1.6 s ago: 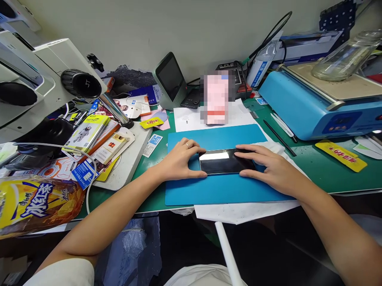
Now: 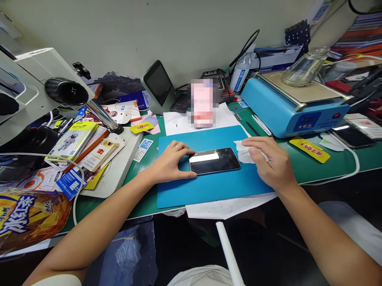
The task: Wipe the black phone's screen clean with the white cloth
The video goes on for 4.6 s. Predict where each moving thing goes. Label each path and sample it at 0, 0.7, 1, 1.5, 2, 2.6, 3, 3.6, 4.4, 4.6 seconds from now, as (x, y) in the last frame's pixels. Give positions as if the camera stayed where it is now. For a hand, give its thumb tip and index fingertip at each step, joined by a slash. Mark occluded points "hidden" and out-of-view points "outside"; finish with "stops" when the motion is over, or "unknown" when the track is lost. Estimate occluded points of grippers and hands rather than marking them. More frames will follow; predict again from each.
white cloth: (245, 152) (242, 152) (245, 150) (234, 152) (211, 155) (197, 157) (229, 155) (234, 158) (207, 153) (201, 153)
left hand: (197, 176)/(198, 153) (197, 176)/(198, 152) (197, 176)/(197, 152) (197, 176)/(197, 152) (197, 176)/(197, 153) (197, 176)/(197, 154) (197, 176)/(197, 152) (197, 176)/(197, 151) (196, 173)/(197, 143) (194, 171)/(196, 140)
right hand: (250, 149)/(237, 143) (245, 151)/(234, 151) (249, 152)/(246, 153) (237, 157)/(232, 158) (214, 161)/(208, 162) (203, 163)/(198, 165) (234, 162)/(228, 161) (224, 173)/(222, 161) (185, 180)/(192, 159) (177, 182)/(185, 162)

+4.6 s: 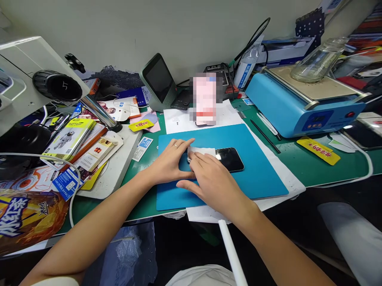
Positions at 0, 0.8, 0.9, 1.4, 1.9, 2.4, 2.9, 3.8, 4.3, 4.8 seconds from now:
white cloth: (202, 153) (226, 161) (218, 166) (245, 163) (245, 168) (241, 159) (234, 153) (237, 166) (215, 157) (204, 167)
left hand: (195, 172)/(198, 139) (198, 177)/(199, 150) (198, 177)/(199, 150) (199, 175)/(200, 150) (199, 175)/(198, 152) (199, 176)/(199, 153) (199, 176)/(199, 151) (198, 176)/(199, 143) stops
right hand: (177, 184)/(185, 162) (213, 191)/(210, 162) (207, 198)/(204, 166) (232, 183)/(232, 156) (230, 194)/(234, 161) (225, 176)/(231, 151) (218, 169)/(220, 146) (223, 187)/(223, 157) (194, 183)/(198, 152) (184, 201)/(186, 167)

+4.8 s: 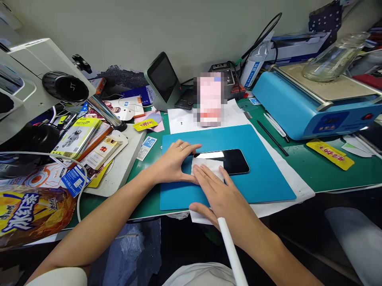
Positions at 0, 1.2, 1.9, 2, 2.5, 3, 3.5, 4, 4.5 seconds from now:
white cloth: (208, 169) (210, 156) (248, 161) (246, 158) (252, 156) (252, 155) (251, 158) stops
left hand: (201, 181)/(204, 147) (201, 182)/(203, 142) (204, 183)/(205, 149) (205, 183)/(205, 151) (208, 177)/(199, 151) (208, 172)/(199, 151) (208, 173)/(197, 152) (207, 176)/(197, 154) (204, 172)/(195, 150)
right hand: (187, 203)/(189, 169) (187, 189)/(191, 158) (232, 180)/(227, 156) (234, 177)/(228, 153) (235, 180)/(230, 152) (236, 182)/(231, 152) (236, 181)/(231, 153) (233, 179)/(234, 148) (234, 180)/(236, 147)

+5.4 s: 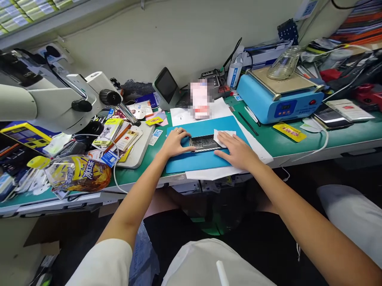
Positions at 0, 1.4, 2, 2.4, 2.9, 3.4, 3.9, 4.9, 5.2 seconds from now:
white cloth: (224, 137) (201, 139) (194, 138) (194, 137) (211, 142) (220, 141) (221, 142) (209, 133) (197, 140)
left hand: (196, 148)/(191, 137) (195, 154)/(195, 135) (192, 152)/(192, 133) (192, 150)/(191, 133) (192, 152)/(191, 136) (192, 150)/(192, 137) (193, 151)/(193, 136) (191, 147)/(192, 135) (182, 134)/(192, 130)
right hand: (213, 150)/(213, 134) (198, 152)/(192, 141) (190, 151)/(186, 142) (187, 150)/(187, 141) (205, 156)/(204, 141) (210, 151)/(215, 136) (210, 156)/(216, 139) (196, 150)/(203, 132) (188, 155)/(192, 138)

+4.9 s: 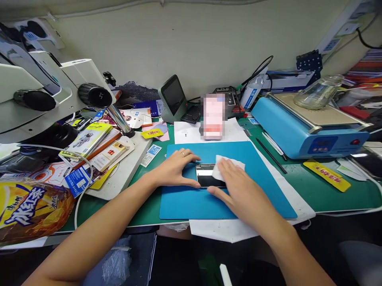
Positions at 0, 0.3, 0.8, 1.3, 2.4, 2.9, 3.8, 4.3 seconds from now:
white cloth: (229, 167) (211, 174) (241, 174) (250, 154) (257, 157) stops
left hand: (203, 186)/(202, 163) (194, 167)/(203, 157) (199, 168)/(200, 165) (189, 171)/(194, 166) (208, 191)/(201, 168) (207, 190)/(201, 168) (207, 190)/(201, 169) (207, 189)/(203, 166)
right hand: (207, 188)/(216, 160) (196, 196)/(201, 168) (239, 185)/(229, 173) (249, 156)/(245, 147) (193, 179)/(196, 165) (192, 185)/(195, 164) (194, 186)/(196, 165) (196, 186)/(197, 165)

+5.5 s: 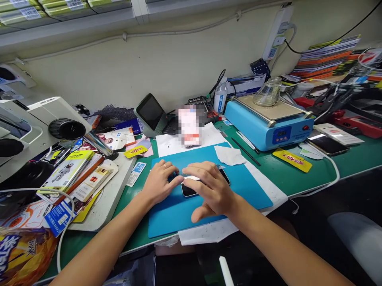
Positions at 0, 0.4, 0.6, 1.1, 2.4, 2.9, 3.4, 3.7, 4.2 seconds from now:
white cloth: (230, 156) (230, 156) (230, 156) (222, 154) (221, 169) (227, 180) (226, 184) (213, 172) (218, 181)
left hand: (183, 174)/(178, 178) (175, 163)/(172, 176) (174, 164)/(174, 173) (190, 199)/(184, 174) (175, 173)/(180, 171) (177, 174)/(182, 173) stops
right hand: (187, 223)/(180, 185) (189, 211)/(185, 185) (205, 164)/(203, 160) (224, 158)/(226, 163) (206, 196)/(205, 165) (218, 221)/(212, 175) (217, 231)/(213, 176) (202, 206)/(201, 165) (204, 222)/(201, 185)

